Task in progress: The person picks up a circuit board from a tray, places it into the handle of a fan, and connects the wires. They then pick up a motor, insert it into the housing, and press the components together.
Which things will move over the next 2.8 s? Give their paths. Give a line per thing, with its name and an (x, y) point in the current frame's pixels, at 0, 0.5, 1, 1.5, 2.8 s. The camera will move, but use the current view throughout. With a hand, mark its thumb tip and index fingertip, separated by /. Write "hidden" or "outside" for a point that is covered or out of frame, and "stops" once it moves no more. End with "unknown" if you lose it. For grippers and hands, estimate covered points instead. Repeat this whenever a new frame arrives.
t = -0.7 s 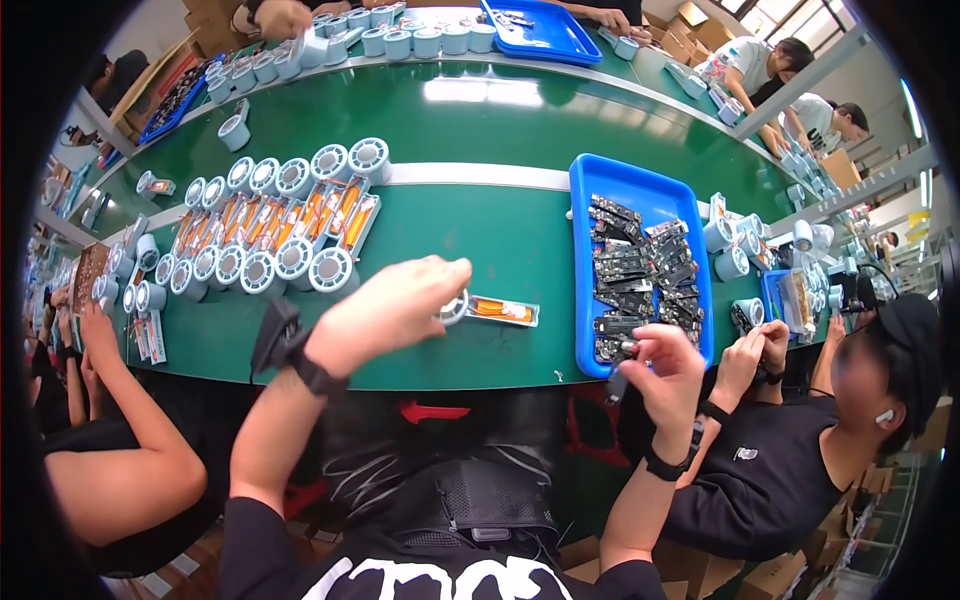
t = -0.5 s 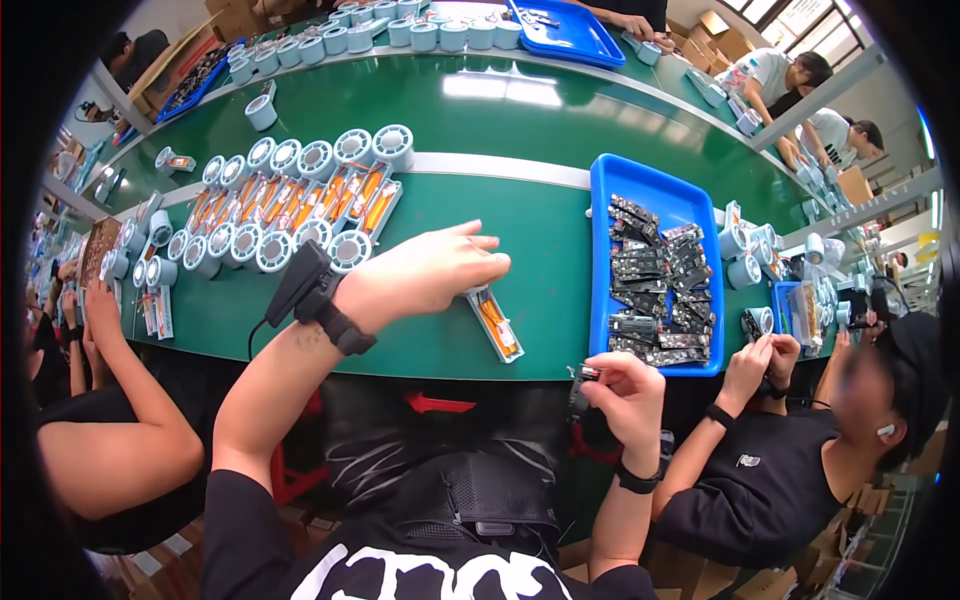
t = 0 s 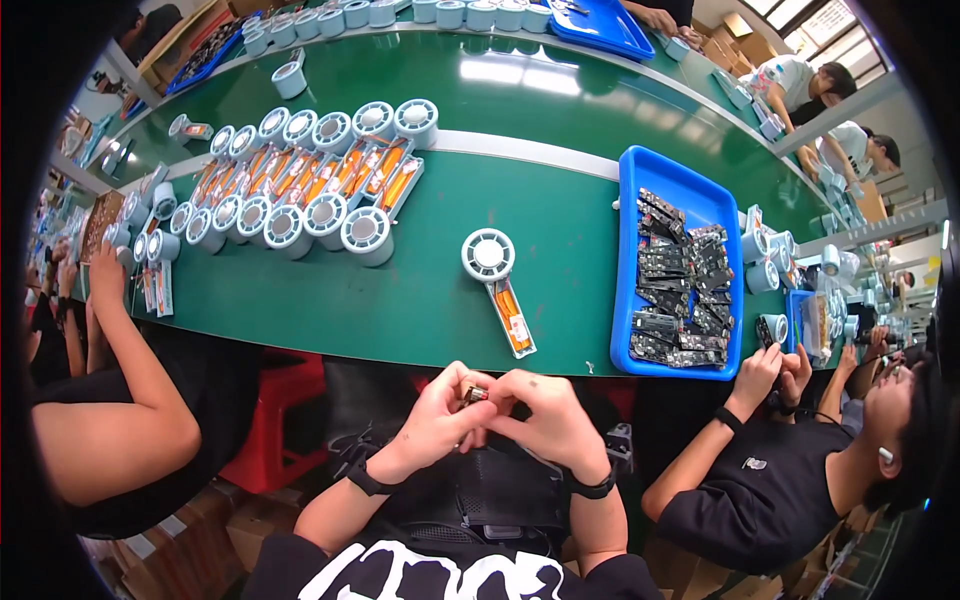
small black circuit board: (475, 396) (451, 357) (451, 332) (481, 296) (475, 302)
left hand: (493, 406)/(473, 397) (472, 360)/(449, 357) (459, 332)/(445, 332) (479, 310)/(476, 298) (467, 317)/(474, 293)
right hand: (495, 410)/(499, 377) (496, 336)/(516, 312) (519, 299)/(520, 296) (500, 305)/(509, 296) (491, 303)/(495, 294)

